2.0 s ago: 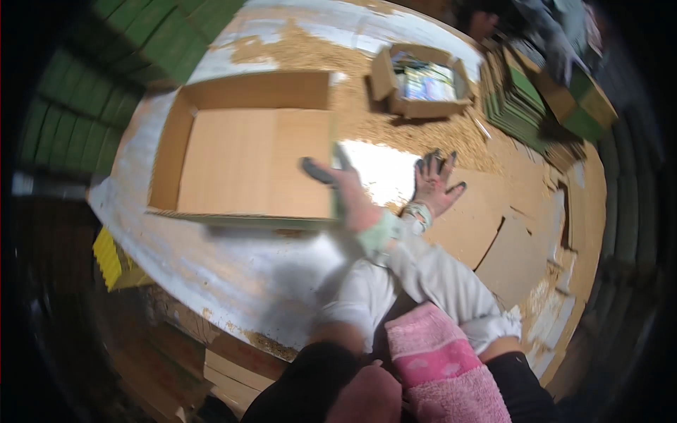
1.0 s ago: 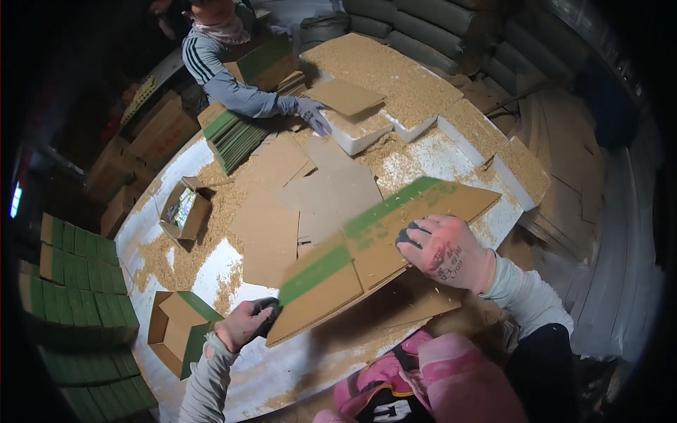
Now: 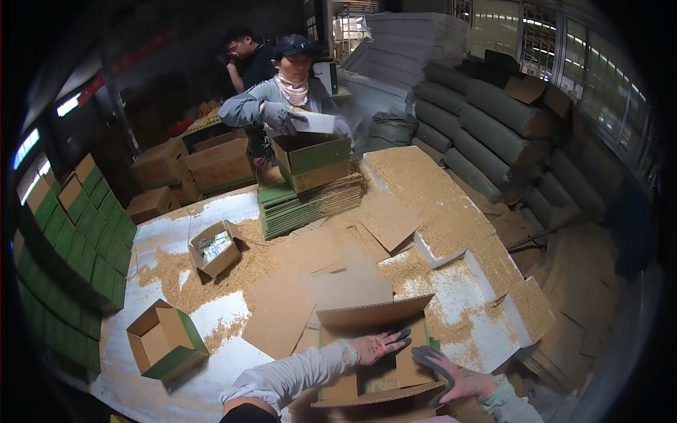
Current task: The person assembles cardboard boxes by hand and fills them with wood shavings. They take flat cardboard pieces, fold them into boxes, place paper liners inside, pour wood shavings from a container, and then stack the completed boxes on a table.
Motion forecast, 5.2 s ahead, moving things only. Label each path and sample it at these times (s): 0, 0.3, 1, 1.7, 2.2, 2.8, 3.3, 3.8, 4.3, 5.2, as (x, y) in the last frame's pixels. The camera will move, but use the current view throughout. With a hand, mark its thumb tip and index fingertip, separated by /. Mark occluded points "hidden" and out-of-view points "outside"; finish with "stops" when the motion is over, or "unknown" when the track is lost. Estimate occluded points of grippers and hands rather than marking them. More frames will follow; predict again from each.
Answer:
green and brown cardboard box: (376, 354) (379, 348) (388, 362) (372, 367) (387, 395) (379, 346) stops
white foam tray of wood shavings: (529, 311) (529, 311) (529, 311) (517, 329) (410, 347) hidden hidden (397, 354) (397, 354) hidden
brown cardboard liner sheet: hidden hidden hidden hidden hidden (290, 286) (303, 294) (380, 258) (426, 264) (387, 364)
left hand: (384, 353)/(407, 341) (350, 317)/(330, 280) (317, 345)/(308, 330) (316, 349)/(309, 333) (347, 334)/(341, 317) (245, 281)/(232, 267) (274, 273)/(272, 267) (259, 261)/(256, 254) (252, 249)/(246, 242) (331, 342)/(329, 326)
right hand: (430, 402)/(421, 356) (406, 358)/(437, 324) (443, 345)/(445, 335) (526, 358)/(537, 342) (457, 346)/(456, 328) (309, 313)/(294, 292) (325, 274)/(319, 264) (436, 266)/(437, 252) (472, 292)/(471, 279) (432, 353)/(431, 348)

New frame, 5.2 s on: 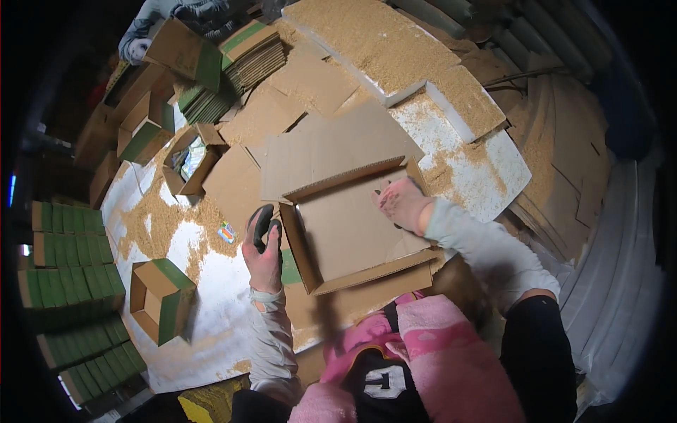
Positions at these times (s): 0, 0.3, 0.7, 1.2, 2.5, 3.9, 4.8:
green and brown cardboard box: (358, 227) (358, 227) (330, 213) (137, 312) (146, 306) stops
green and brown cardboard box: (317, 299) (317, 299) (317, 299) hidden (327, 243) (353, 214) (341, 245)
white foam tray of wood shavings: (465, 104) (465, 104) (465, 104) (465, 104) (465, 104) (465, 104) (450, 116)
brown cardboard liner sheet: (354, 231) (352, 226) (336, 217) (130, 306) (135, 313) stops
left hand: (272, 227)/(265, 209) (260, 252)/(268, 241) (305, 240)/(287, 229) (180, 320)/(174, 325) (295, 254)/(303, 237) (317, 283)/(309, 270) (290, 245)/(280, 231)
right hand: (402, 209)/(401, 202) (427, 187)/(422, 174) (384, 198)/(376, 176) (152, 277)/(150, 267) (368, 236)/(353, 214) (420, 183)/(416, 184) (484, 131)/(477, 125)

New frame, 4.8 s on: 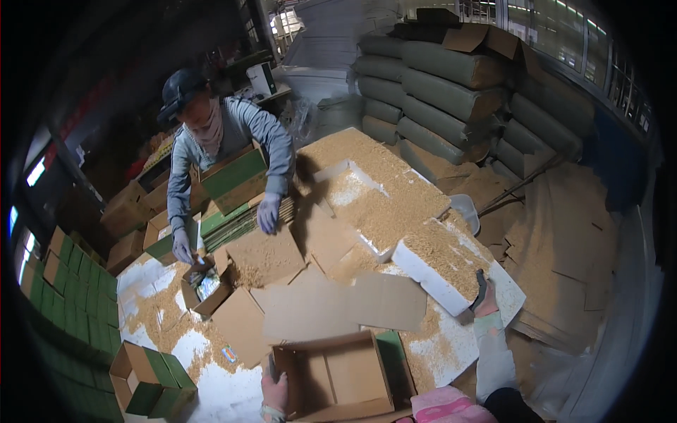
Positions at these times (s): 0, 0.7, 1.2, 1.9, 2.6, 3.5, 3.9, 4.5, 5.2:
green and brown cardboard box: (331, 379) (362, 394) (384, 358) stops
white foam tray of wood shavings: (444, 264) (344, 372) (325, 362) stops
brown cardboard liner sheet: hidden hidden (299, 242) (339, 246) (324, 352) (346, 353) (341, 353) (369, 331) (361, 355)
brown cardboard liner sheet: hidden hidden hidden (327, 216) hidden hidden hidden hidden (374, 334)
left hand: (284, 372)/(277, 359) (303, 354)/(301, 342) (245, 348)/(233, 347) (342, 358)/(339, 336) (296, 370)/(292, 353) (339, 389)/(330, 346) (331, 386)/(322, 346) (311, 354)/(311, 337) (352, 392)/(349, 350)
right hand: (479, 272)/(474, 266) (405, 349)/(405, 334) (323, 251)/(334, 245) (392, 232)/(392, 221) (385, 372)/(384, 353) (340, 370)/(362, 318) (342, 362)/(359, 318) (408, 348)/(409, 337) (353, 363)/(382, 318)

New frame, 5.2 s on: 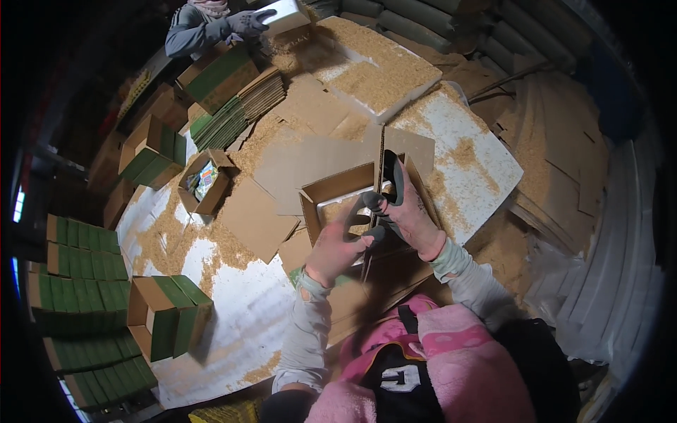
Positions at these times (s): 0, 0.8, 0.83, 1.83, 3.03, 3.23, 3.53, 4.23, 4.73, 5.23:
green and brown cardboard box: (360, 211) (360, 211) (360, 211) (372, 206) (139, 320) (148, 319) (143, 322) stops
green and brown cardboard box: (354, 291) (354, 291) (354, 291) (354, 291) (354, 291) (354, 291) (354, 291) (318, 211) (349, 216) (356, 236)
brown cardboard liner sheet: (373, 206) (261, 177) (301, 177) (374, 220) (143, 320) (145, 314) (138, 316) hidden hidden hidden
brown cardboard liner sheet: (381, 190) (396, 108) (386, 103) (364, 91) stops
left hand: (373, 243)/(361, 198) (232, 234)/(233, 220) (268, 242)/(265, 223) (311, 222)/(309, 210) (170, 356)/(167, 351) (167, 369)/(165, 362) (171, 352)/(166, 345) (248, 280)/(241, 269) (292, 231)/(291, 223) (364, 231)/(381, 213)
right hand: (370, 203)/(389, 160) (427, 102)/(420, 100) (411, 98)/(410, 97) (430, 198)/(417, 189) (148, 289)/(150, 264) (155, 291)/(159, 277) (172, 294)/(173, 265) (372, 251)/(354, 219) (391, 228)/(381, 219) (417, 264)/(396, 255)

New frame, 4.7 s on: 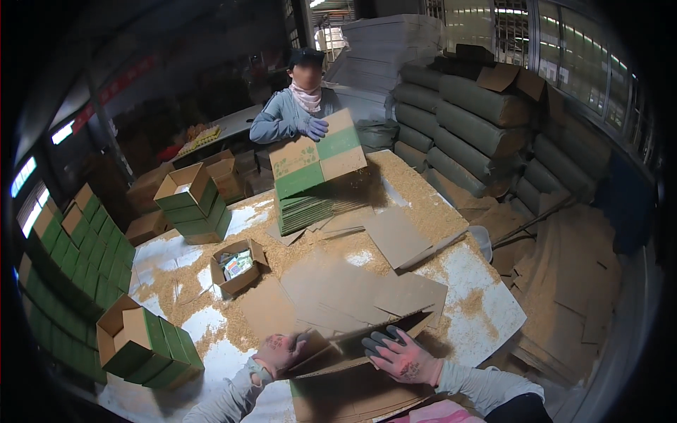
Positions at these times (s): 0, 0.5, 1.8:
green and brown cardboard box: (354, 347) (355, 363) (329, 367)
left hand: (303, 343)/(303, 336) (364, 360)/(383, 349) (281, 371)/(271, 361)
right hand: (387, 363)/(380, 355) (402, 396)/(385, 385) (456, 239)/(470, 248)

